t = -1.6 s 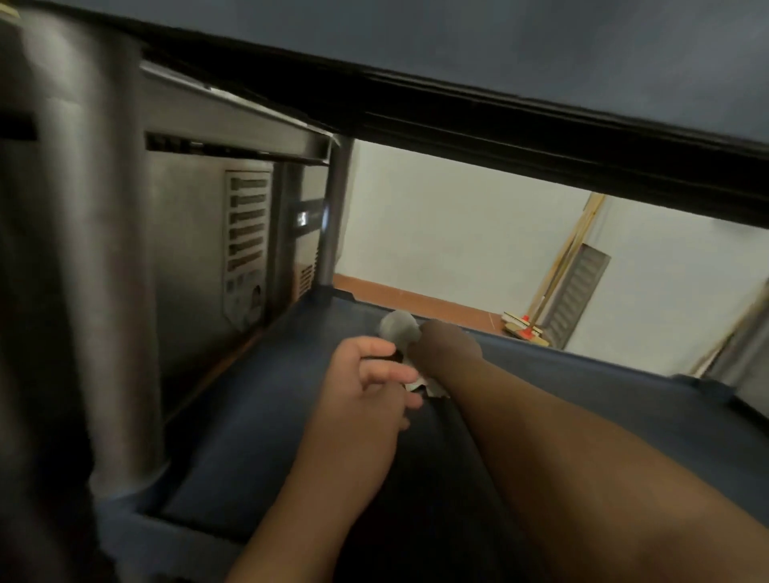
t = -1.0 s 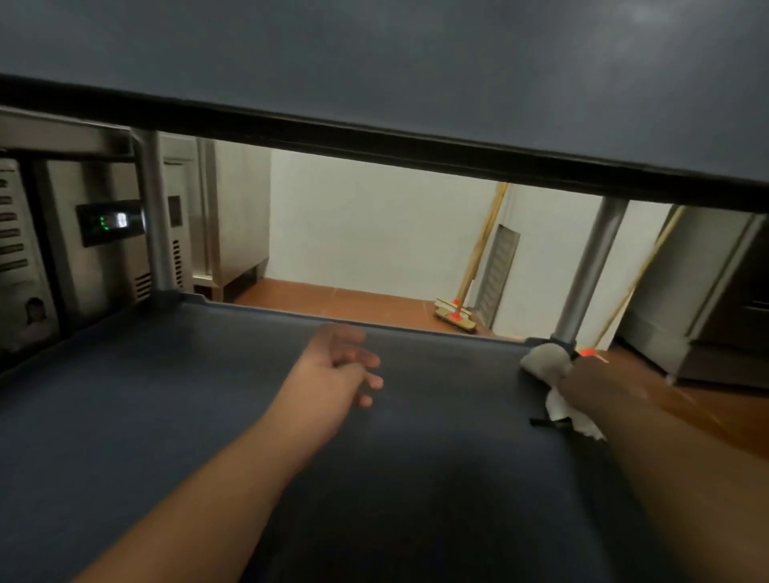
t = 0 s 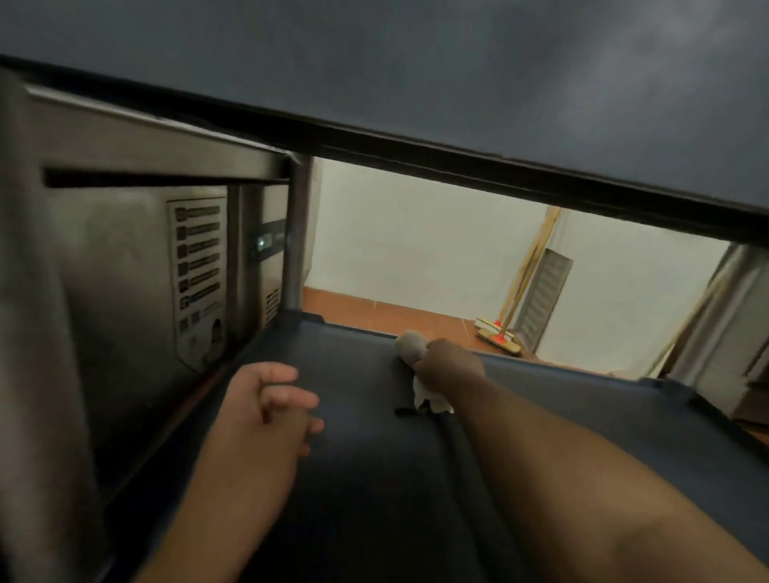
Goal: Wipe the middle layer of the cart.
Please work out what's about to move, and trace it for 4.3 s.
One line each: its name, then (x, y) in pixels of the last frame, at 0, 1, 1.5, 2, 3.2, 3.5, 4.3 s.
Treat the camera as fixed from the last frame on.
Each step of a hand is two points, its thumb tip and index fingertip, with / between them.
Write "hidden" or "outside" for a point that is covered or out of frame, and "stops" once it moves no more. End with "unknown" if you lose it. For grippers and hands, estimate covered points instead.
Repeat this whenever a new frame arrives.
white cleaning cloth: (417, 363) (448, 370) (685, 407) (631, 389) (307, 330) (286, 334) (424, 398)
left hand: (293, 409)/(299, 376) (400, 387)/(403, 362) (551, 396)/(553, 375) (483, 383)/(481, 363) (270, 353)/(268, 343) (262, 360)/(253, 346) (321, 396)/(323, 375)
right hand: (419, 365)/(429, 367) (462, 376)/(466, 368) (682, 397)/(669, 374) (629, 392)/(636, 391) (308, 332)/(312, 319) (280, 337)/(288, 331) (444, 405)/(429, 375)

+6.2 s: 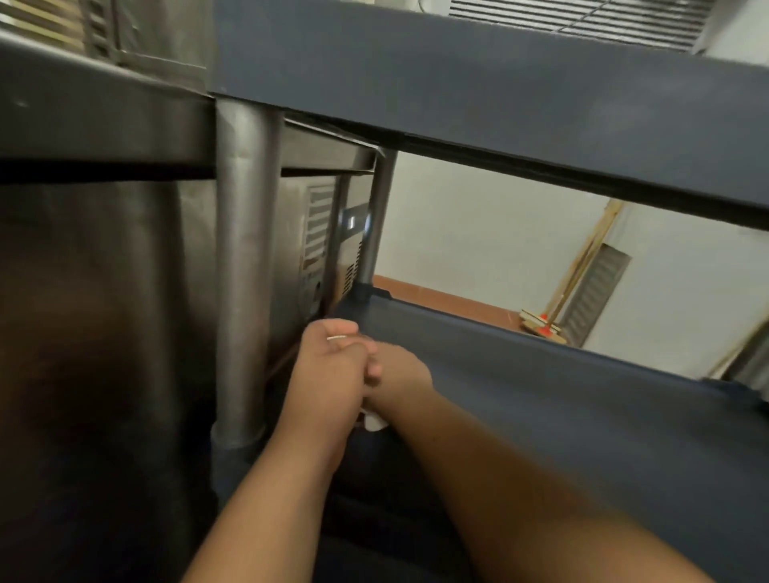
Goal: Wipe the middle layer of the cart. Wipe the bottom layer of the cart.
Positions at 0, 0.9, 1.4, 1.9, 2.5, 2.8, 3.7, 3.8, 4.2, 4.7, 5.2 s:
white cleaning cloth: (374, 420) outside (498, 416) (316, 468) (752, 513) outside (373, 408) (329, 393) (366, 426) outside outside
left hand: (367, 350)/(364, 326) (709, 447)/(730, 422) (406, 371)/(418, 340) (308, 369)/(328, 335) (651, 454)/(670, 430) (738, 476)/(765, 453) (311, 508)/(324, 467) (289, 511)/(305, 472) (298, 522)/(316, 481) outside outside
right hand: (343, 366)/(344, 345) outside (516, 441)/(508, 392) (293, 422)/(295, 389) outside/(748, 468) outside (382, 447)/(389, 406) (332, 426)/(347, 389) (379, 464)/(383, 392) outside outside

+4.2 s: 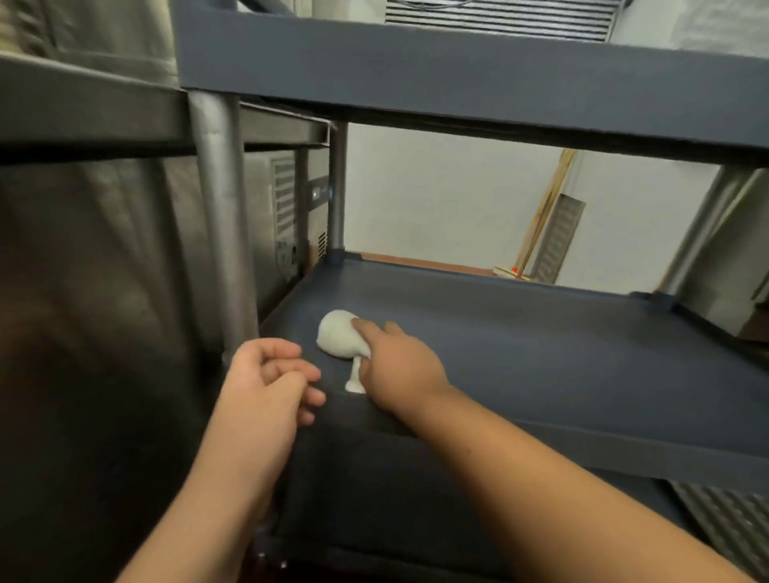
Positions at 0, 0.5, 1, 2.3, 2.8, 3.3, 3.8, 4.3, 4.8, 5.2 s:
white cleaning cloth: (344, 340) (714, 376) outside (657, 538) (656, 536) (597, 526) (467, 503) (315, 472) (335, 487) (484, 512)
left hand: (295, 378)/(303, 348) (518, 425)/(533, 392) (537, 483)/(560, 453) (540, 547)/(548, 521) (522, 537)/(535, 513) (477, 537)/(491, 511) (384, 512)/(394, 484) (310, 496)/(322, 481) (332, 505)/(335, 485) (441, 520)/(442, 504)
right hand: (356, 365)/(354, 315) (748, 405)/(737, 356) outside (674, 576)/(673, 530) (660, 566)/(671, 532) (597, 563)/(609, 523) (453, 551)/(471, 499) (293, 514)/(308, 480) (337, 530)/(340, 484) (496, 559)/(497, 503)

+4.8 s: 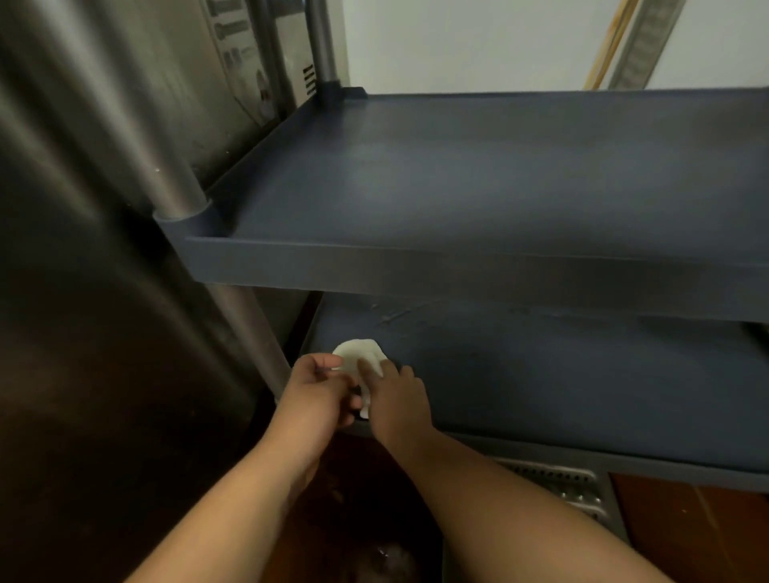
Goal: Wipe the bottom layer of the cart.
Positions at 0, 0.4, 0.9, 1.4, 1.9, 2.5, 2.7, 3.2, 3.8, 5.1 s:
white cleaning cloth: (359, 362) (529, 379) (760, 400) (711, 395) (476, 372) (318, 363) (389, 359) (732, 390) (644, 364) (640, 376)
left hand: (342, 380)/(346, 359) (476, 390)/(478, 373) (588, 398)/(597, 380) (530, 396)/(541, 375) (366, 396)/(373, 376) (309, 401)/(308, 388) (353, 396)/(350, 383) (574, 402)/(577, 385) (477, 392)/(482, 375) (488, 405)/(486, 391)
right hand: (365, 402)/(364, 359) (542, 423)/(546, 369) outside (726, 440)/(731, 396) (471, 412)/(480, 371) (332, 404)/(316, 367) (409, 399)/(398, 356) (743, 432)/(764, 387) (650, 398)/(644, 364) (668, 417)/(656, 379)

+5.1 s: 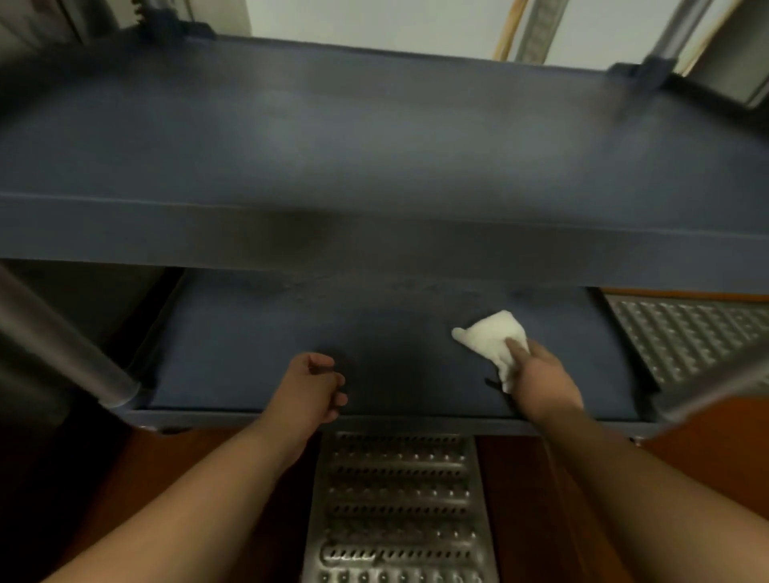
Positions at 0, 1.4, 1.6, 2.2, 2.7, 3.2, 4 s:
white cleaning cloth: (495, 340) (157, 352) (189, 351) (562, 316) (543, 311) (335, 296) (289, 306)
left hand: (334, 378)/(334, 363) (114, 401)/(111, 385) (154, 395)/(156, 380) (376, 339)/(382, 320) (367, 333)/(371, 318) (216, 343)/(217, 326) (232, 353)/(233, 338)
right hand: (514, 376)/(508, 342) (178, 396)/(161, 354) (226, 382)/(206, 345) (571, 355)/(582, 324) (541, 333)/(544, 301) (341, 331)/(329, 289) (303, 339)/(295, 294)

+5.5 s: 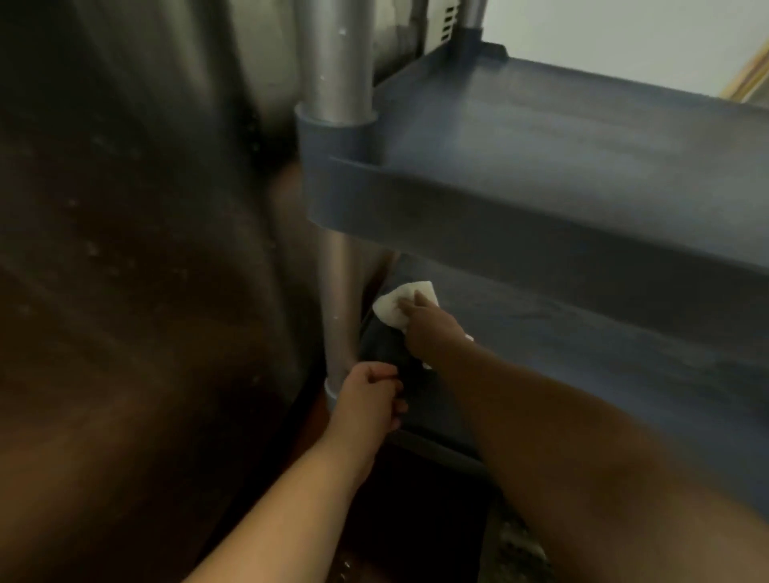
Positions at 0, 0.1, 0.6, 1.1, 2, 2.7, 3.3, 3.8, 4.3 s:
white cleaning cloth: (404, 304) (395, 299) (563, 345) outside (567, 429) hidden hidden hidden hidden
left hand: (388, 385)/(395, 366) (390, 396)/(397, 380) (531, 412)/(536, 391) outside (551, 496)/(550, 473) unknown
right hand: (413, 332)/(404, 296) (396, 330)/(389, 289) (547, 382)/(564, 358) outside (610, 461)/(578, 407) unknown

